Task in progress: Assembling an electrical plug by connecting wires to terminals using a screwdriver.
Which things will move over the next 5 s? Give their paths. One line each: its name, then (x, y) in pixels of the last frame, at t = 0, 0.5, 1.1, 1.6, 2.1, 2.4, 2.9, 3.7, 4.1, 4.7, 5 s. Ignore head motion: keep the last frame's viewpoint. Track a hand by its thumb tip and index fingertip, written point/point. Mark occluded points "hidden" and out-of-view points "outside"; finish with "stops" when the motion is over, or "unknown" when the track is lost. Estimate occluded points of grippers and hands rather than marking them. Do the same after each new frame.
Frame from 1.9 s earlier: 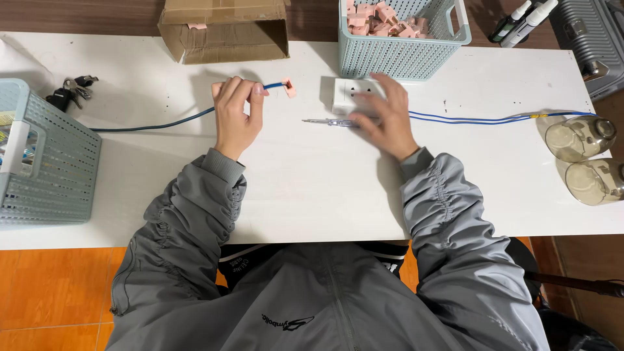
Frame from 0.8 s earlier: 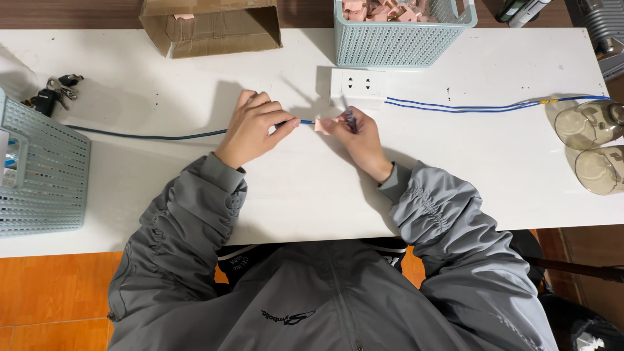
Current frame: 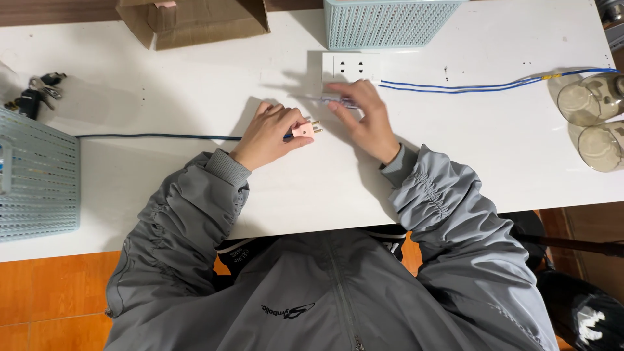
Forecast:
clear-handled tester screwdriver: (331, 99) (335, 107) (319, 119) (307, 117) (308, 121) (312, 121) stops
left hand: (310, 142)/(301, 125) (314, 142)/(301, 128) (315, 142)/(304, 130) (317, 144)/(301, 134) stops
right hand: (329, 106)/(328, 85) (342, 106)/(346, 77) (331, 118)/(322, 106) (302, 121)/(298, 106) (310, 124)/(302, 109) (310, 124)/(303, 107) (315, 123)/(307, 101) (313, 122)/(310, 97) (312, 123)/(310, 98) (314, 120)/(311, 96) (310, 124)/(310, 100)

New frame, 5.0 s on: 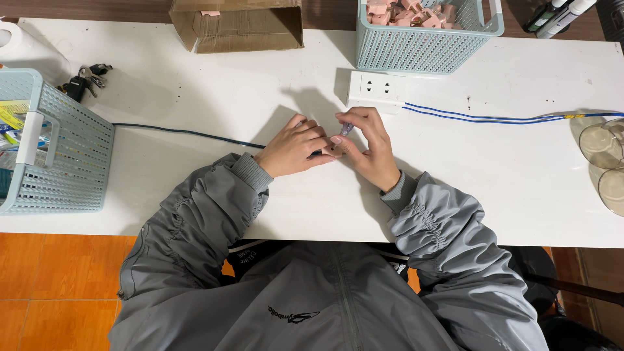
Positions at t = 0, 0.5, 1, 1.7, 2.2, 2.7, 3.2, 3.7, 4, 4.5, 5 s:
clear-handled tester screwdriver: (344, 131) (344, 132) (343, 131) (340, 133) (344, 131) (348, 128) (373, 115) (362, 146) (358, 151) (353, 151) (355, 157)
pink two-pin plug body: (332, 151) (333, 151) (332, 151) (334, 151) (332, 151) (334, 150) (333, 145) (326, 136) (321, 130) (321, 132) (316, 126)
pink plug cover: (331, 150) (332, 150) (331, 150) (333, 150) (332, 150) (333, 150) (331, 145) (325, 136) (319, 130) (319, 132) (314, 126)
left hand: (334, 159)/(325, 147) (334, 158)/(324, 148) (333, 157)/(324, 146) (332, 158)/(322, 149) (333, 159)/(324, 147) (334, 159)/(327, 147) (332, 140)/(335, 134) (319, 125)/(328, 115) (313, 119)/(321, 109) (313, 119)/(320, 111) (308, 115)/(316, 108)
right hand: (337, 135)/(340, 112) (340, 134)/(340, 116) (338, 137)/(337, 115) (343, 134)/(337, 117) (338, 137)/(338, 118) (350, 127)/(354, 102) (355, 121)/(360, 93) (345, 142)/(344, 139) (336, 153)/(337, 144) (334, 149)/(335, 145) (335, 155)/(334, 153)

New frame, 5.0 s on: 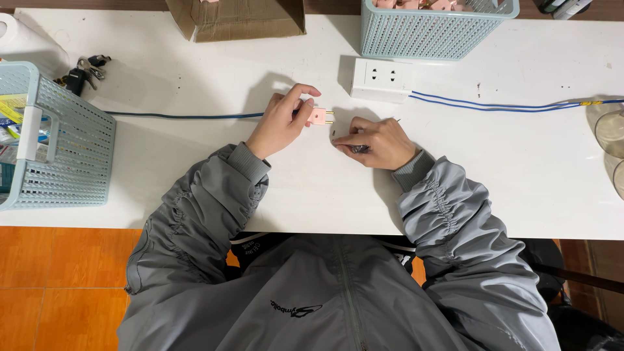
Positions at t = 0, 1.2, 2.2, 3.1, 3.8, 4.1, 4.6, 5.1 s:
clear-handled tester screwdriver: (360, 148) (357, 152) (351, 134) (350, 141) (352, 140) (374, 126) (380, 122) (369, 106)
pink two-pin plug body: (319, 116) (313, 113) (323, 124) (328, 140) stops
pink plug cover: (317, 116) (311, 112) (319, 123) (328, 138) (330, 136) (350, 120) (359, 117) (356, 119)
small metal screw: (333, 133) (332, 131) hidden hidden hidden hidden (324, 117) (324, 117)
left hand: (311, 105)/(319, 97) (303, 100)/(311, 98) (317, 109)/(324, 106) (323, 148)/(330, 125) (322, 148)/(328, 117) (326, 150)/(329, 117) (331, 146)/(329, 133) (331, 144)/(333, 136)
right hand: (339, 146)/(338, 144) (341, 145)/(332, 141) (327, 143)/(328, 113) (333, 151)/(335, 133) (334, 149)/(334, 130) (352, 133)/(353, 113) (364, 126)/(361, 106) (370, 110)/(362, 91)

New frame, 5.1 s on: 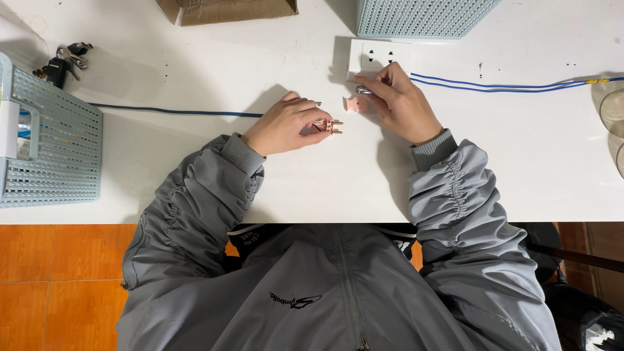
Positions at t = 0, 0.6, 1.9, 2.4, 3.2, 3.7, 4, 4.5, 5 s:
clear-handled tester screwdriver: (367, 91) (364, 91) (341, 107) (340, 108) (355, 96) (359, 103) (368, 103) (347, 123) (346, 123)
left hand: (328, 132)/(329, 123) (329, 133)/(328, 123) (330, 133)/(320, 123) (331, 133)/(318, 126) (329, 134)/(326, 122) (292, 105)/(295, 98) (288, 107)/(293, 95) (317, 136)/(316, 127) (316, 134)/(314, 129)
right hand: (367, 95)/(358, 75) (365, 93)/(377, 59) (340, 113)/(341, 83) (335, 113)/(334, 90) (361, 99)/(369, 68) (343, 105)/(344, 91) (350, 107)/(354, 96) (326, 126)/(332, 117) (327, 125)/(333, 119)

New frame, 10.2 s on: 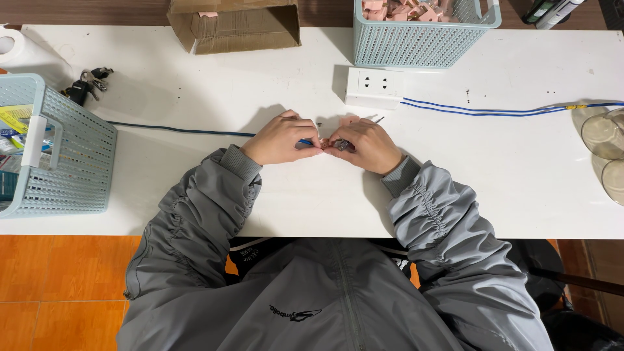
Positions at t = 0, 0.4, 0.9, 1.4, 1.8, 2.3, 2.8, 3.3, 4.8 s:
left hand: (319, 148)/(312, 146) (318, 149)/(313, 148) (318, 149)/(313, 147) (319, 149)/(313, 147) (319, 149)/(313, 147) (319, 149)/(314, 146) (320, 149)/(314, 147) (319, 149)/(313, 148) (320, 138)/(321, 132)

